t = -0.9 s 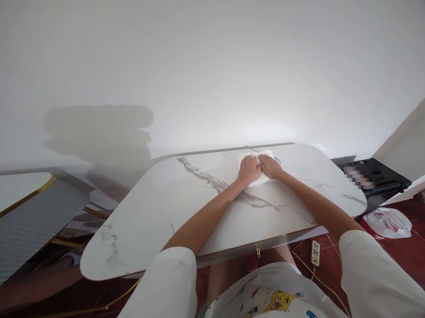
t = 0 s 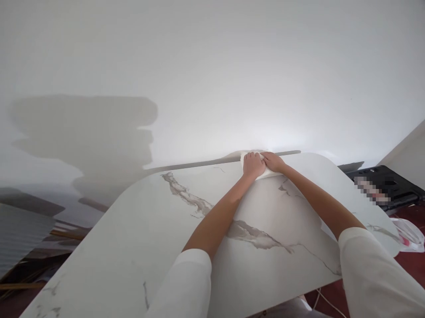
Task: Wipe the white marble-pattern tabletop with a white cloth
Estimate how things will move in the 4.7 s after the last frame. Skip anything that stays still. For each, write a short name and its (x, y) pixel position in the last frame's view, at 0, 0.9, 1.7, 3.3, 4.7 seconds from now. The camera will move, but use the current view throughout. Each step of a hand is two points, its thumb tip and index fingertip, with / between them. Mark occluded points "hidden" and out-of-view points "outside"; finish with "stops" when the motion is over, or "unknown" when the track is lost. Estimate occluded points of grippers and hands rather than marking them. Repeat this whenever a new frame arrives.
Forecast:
white wiping cloth: (258, 165) (270, 193) (282, 249) (261, 166) hidden
left hand: (260, 160)/(259, 158) (272, 192)/(270, 184) (287, 251)/(280, 226) (263, 160)/(262, 160) unknown
right hand: (263, 157)/(258, 155) (276, 188)/(269, 179) (291, 248)/(278, 226) (266, 158)/(261, 157) (276, 140)/(275, 146)

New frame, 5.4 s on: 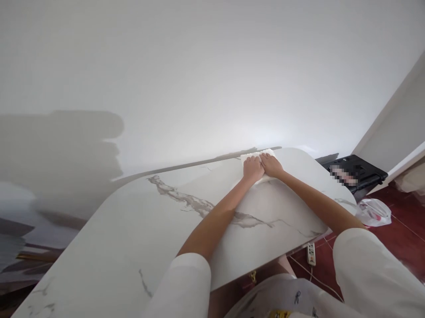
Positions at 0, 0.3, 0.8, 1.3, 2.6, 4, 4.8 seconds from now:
white wiping cloth: (260, 165) (270, 191) (283, 219) (284, 195) (266, 157) (295, 215) (282, 175)
left hand: (259, 163)/(260, 162) (269, 190)/(268, 182) (287, 224)/(282, 202) (286, 196)/(281, 182) (268, 153)/(264, 152) (301, 217)/(293, 199) (283, 171)/(279, 167)
right hand: (261, 162)/(259, 158) (271, 186)/(269, 181) (288, 214)/(281, 199) (286, 188)/(280, 180) (268, 151)/(266, 148) (300, 208)/(288, 196) (284, 167)/(278, 162)

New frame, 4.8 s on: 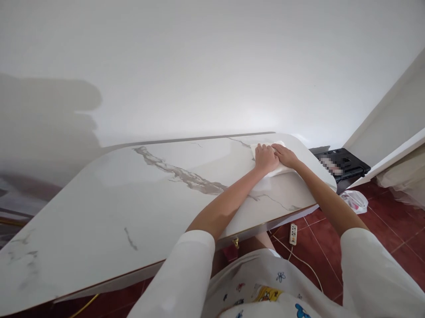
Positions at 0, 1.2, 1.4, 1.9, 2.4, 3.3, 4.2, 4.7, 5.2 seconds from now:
white wiping cloth: (272, 159) (268, 141) (269, 144) (278, 163) (288, 190) (286, 165) (271, 141) (279, 145) (291, 167)
left hand: (274, 154)/(271, 150) (271, 133)/(268, 134) (272, 138)/(270, 136) (282, 159)/(278, 154) (293, 187)/(287, 175) (290, 159)/(287, 155) (274, 135)/(270, 134) (282, 139)/(278, 137) (297, 165)/(290, 157)
right hand: (276, 151)/(270, 147) (271, 133)/(267, 132) (273, 137)/(269, 134) (281, 157)/(275, 151) (292, 184)/(285, 173) (290, 156)/(284, 152) (273, 133)/(269, 133) (281, 139)/(277, 136) (294, 161)/(287, 155)

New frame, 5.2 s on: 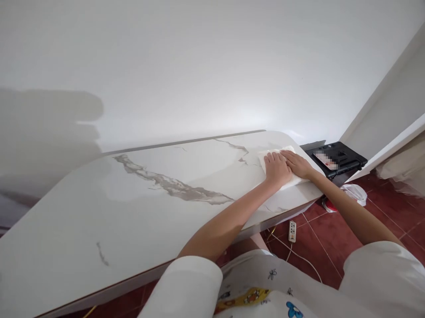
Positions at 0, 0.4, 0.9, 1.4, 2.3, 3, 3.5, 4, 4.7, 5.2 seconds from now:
white wiping cloth: (281, 166) (286, 183) (304, 188) (288, 162) (268, 139) (280, 144) (296, 161) (309, 180) (220, 227) (51, 284)
left hand: (286, 164)/(279, 155) (293, 181)/(284, 167) (309, 182)/(298, 167) (291, 156)/(286, 149) (269, 132)/(267, 131) (283, 138)/(279, 136) (301, 156)/(294, 150) (316, 176)/(307, 166) (216, 225)/(225, 203) (31, 281)/(70, 240)
right hand: (284, 160)/(277, 154) (290, 177)/(281, 167) (306, 175)/(295, 168) (290, 153)/(284, 150) (270, 132)/(265, 131) (283, 138)/(278, 134) (300, 153)/(294, 148) (314, 171)/(306, 164) (223, 220)/(223, 200) (38, 280)/(69, 241)

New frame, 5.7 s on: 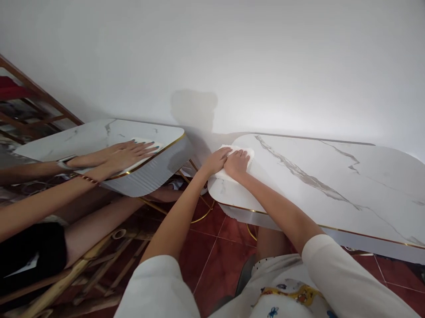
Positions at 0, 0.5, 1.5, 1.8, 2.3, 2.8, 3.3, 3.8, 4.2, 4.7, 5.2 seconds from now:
white wiping cloth: (232, 163) (240, 147) (250, 141) (247, 145) (234, 166) (231, 188) (249, 168) (253, 145) (255, 142) (261, 141) (261, 149)
left hand: (228, 156)/(233, 151) (235, 141)/(240, 138) (247, 136)/(251, 133) (244, 142)/(248, 139) (231, 163)/(236, 156) (228, 185)/(234, 173) (245, 161)/(249, 155) (250, 139)/(254, 136) (251, 134)/(255, 133) (259, 136)/(262, 134) (257, 145)/(262, 143)
right hand: (231, 158)/(236, 152) (238, 141)/(243, 138) (251, 136)/(253, 134) (247, 142)/(251, 138) (234, 163)/(240, 155) (232, 184)/(239, 171) (250, 162)/(253, 155) (255, 139)/(257, 137) (256, 135)/(257, 136) (263, 136)/(264, 136) (262, 146)/(264, 142)

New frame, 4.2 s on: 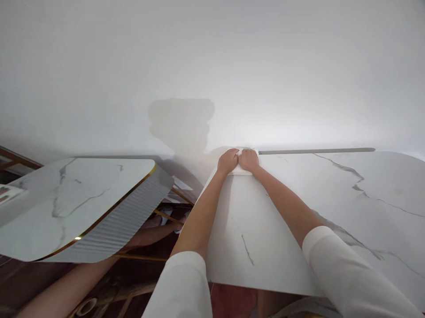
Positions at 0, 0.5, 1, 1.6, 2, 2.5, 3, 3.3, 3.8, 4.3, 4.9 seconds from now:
white wiping cloth: (241, 162) (248, 161) (248, 173) (232, 226) (231, 252) (248, 204) (250, 166) (251, 160) (261, 158) (257, 185) (232, 249)
left hand: (235, 154)/(240, 150) (244, 155)/(248, 151) (243, 170)/(249, 164) (225, 222)/(231, 205) (224, 250)/(230, 225) (241, 198)/(245, 187) (243, 162)/(249, 157) (246, 154)/(250, 150) (257, 154)/(261, 150) (252, 180)/(258, 172) (225, 249)/(231, 225)
right hand: (240, 154)/(243, 154) (249, 155)/(250, 153) (248, 169)/(251, 162) (229, 223)/(236, 203) (229, 251)/(236, 224) (246, 200)/(248, 187) (249, 162)/(252, 158) (252, 154)/(254, 153) (262, 154)/(263, 152) (255, 180)/(259, 171) (230, 250)/(236, 222)

